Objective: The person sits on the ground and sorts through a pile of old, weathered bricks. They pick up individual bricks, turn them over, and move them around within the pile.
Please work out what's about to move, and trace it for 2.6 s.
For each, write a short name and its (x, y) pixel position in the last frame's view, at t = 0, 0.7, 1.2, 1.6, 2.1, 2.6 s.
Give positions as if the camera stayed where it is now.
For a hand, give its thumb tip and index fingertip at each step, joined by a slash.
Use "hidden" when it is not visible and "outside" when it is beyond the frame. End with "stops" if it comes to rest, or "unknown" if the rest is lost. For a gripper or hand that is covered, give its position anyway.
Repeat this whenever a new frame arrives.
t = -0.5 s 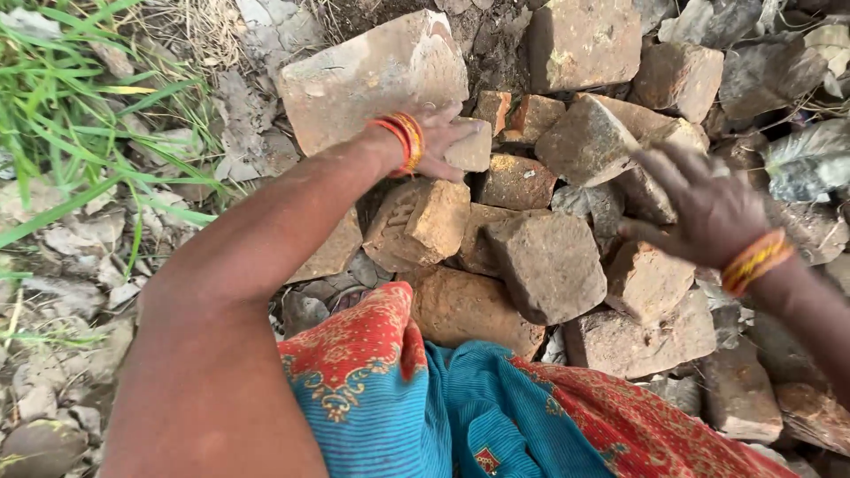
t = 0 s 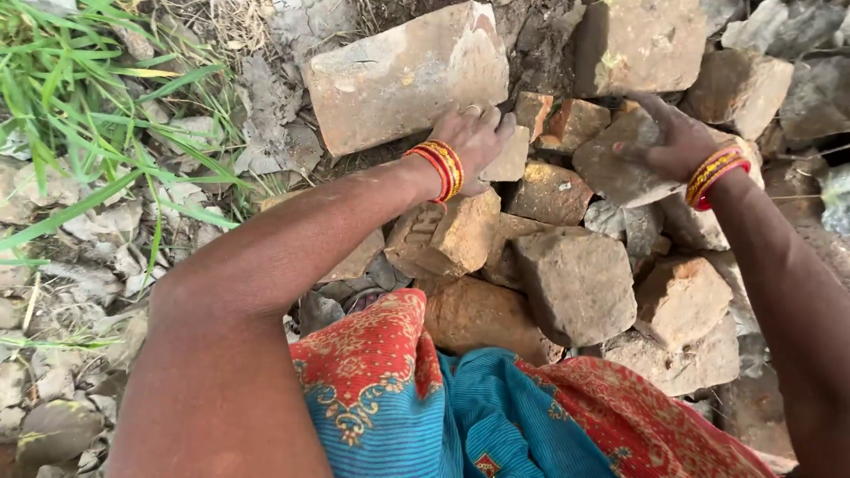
small tan brick piece: (502, 153) (516, 91) (527, 89) (533, 86) (552, 29) hidden
grey-brown angular brick chunk: (627, 158) (565, 144) (576, 140) (588, 149) (652, 56) (541, 46)
left hand: (479, 193)/(510, 111) (512, 81)/(524, 3) (486, 133)/(540, 43) (514, 93)/(585, 38) (550, 54)/outside (484, 57)/(490, 12)
right hand: (610, 164)/(625, 93) (638, 150)/(644, 105) (573, 203)/(599, 105) (566, 190)/(585, 95) (617, 107)/(677, 12) (563, 99)/(577, 36)

